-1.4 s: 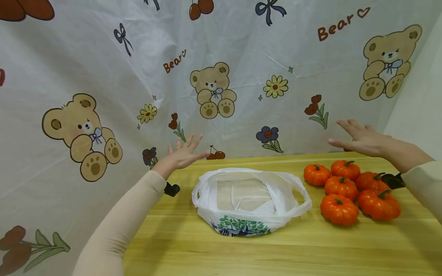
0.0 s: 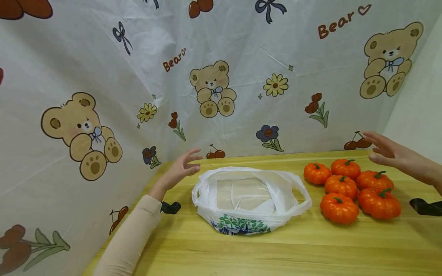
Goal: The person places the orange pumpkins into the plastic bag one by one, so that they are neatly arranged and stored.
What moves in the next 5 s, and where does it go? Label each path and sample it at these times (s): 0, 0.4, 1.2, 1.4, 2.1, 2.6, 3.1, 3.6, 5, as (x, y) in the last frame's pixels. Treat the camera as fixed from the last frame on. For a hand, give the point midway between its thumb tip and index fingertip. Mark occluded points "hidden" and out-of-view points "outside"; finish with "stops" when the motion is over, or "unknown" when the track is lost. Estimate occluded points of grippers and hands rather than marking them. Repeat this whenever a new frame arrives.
small orange pumpkin: (374, 181) (374, 181) (374, 181) (374, 181) (374, 180) (377, 177) (377, 170) (358, 163) (280, 152)
left hand: (204, 159) (202, 164) (205, 173) (207, 176) (209, 179) stops
right hand: (370, 142) (376, 149) (375, 164) (374, 168) (375, 176) (378, 172) (379, 163) (359, 157) (278, 149)

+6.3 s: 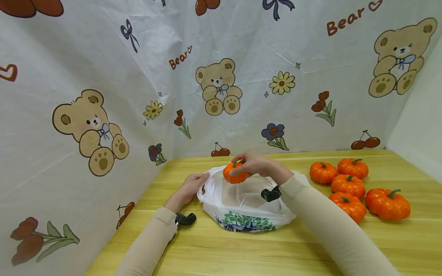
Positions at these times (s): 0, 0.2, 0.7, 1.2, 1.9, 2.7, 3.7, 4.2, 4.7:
small orange pumpkin: (235, 172) (233, 175) (231, 183) (228, 179) stops
right hand: (233, 169) (230, 173) (228, 181) (226, 177) (225, 178) (230, 175) (256, 178) (274, 184) (313, 184)

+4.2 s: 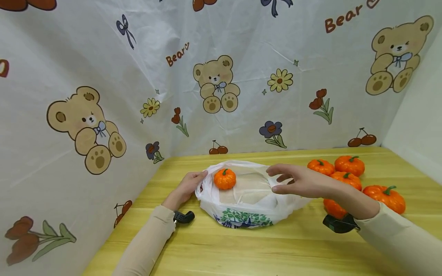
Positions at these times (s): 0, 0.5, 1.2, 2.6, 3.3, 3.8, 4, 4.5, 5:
small orange pumpkin: (385, 199) (385, 199) (385, 199) (384, 200) (386, 199) (387, 190) (382, 185) (359, 173) (331, 166)
right hand: (272, 182) (311, 181) (349, 181) (378, 189) (380, 192) (381, 182) (376, 177) (355, 167) (330, 161)

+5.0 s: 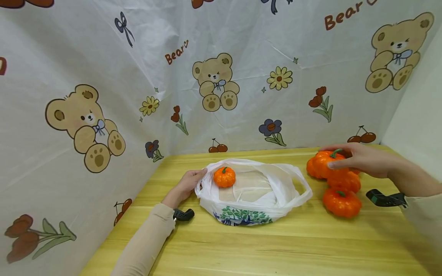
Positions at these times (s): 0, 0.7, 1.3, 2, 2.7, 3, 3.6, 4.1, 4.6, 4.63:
small orange pumpkin: (330, 164) (296, 161) (268, 160) (249, 169) (247, 172) stops
right hand: (329, 159) (292, 157) (263, 158) (246, 167) (243, 169) (243, 170) (244, 169) (245, 169) (248, 166) (248, 166)

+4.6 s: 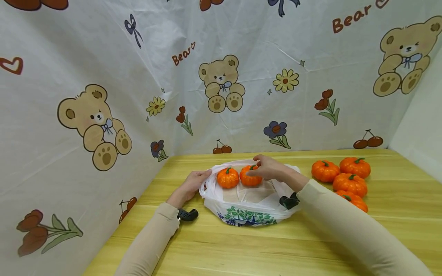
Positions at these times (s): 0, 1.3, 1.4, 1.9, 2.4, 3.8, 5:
small orange pumpkin: (352, 202) (352, 202) (352, 202) (352, 202) (352, 202) (352, 202) (346, 211)
right hand: (253, 168) (289, 167) (293, 169) (311, 174) (328, 179) (340, 198) (340, 203)

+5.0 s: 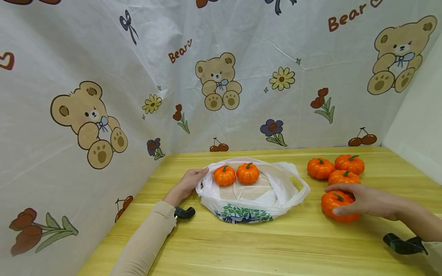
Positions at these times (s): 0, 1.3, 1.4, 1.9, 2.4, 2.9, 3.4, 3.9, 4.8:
small orange pumpkin: (340, 206) (298, 170) (292, 170) (272, 167) (265, 171) (268, 174) stops
right hand: (335, 200) (294, 166) (287, 164) (267, 164) (260, 168) (264, 170) (268, 173) (268, 174) (274, 177)

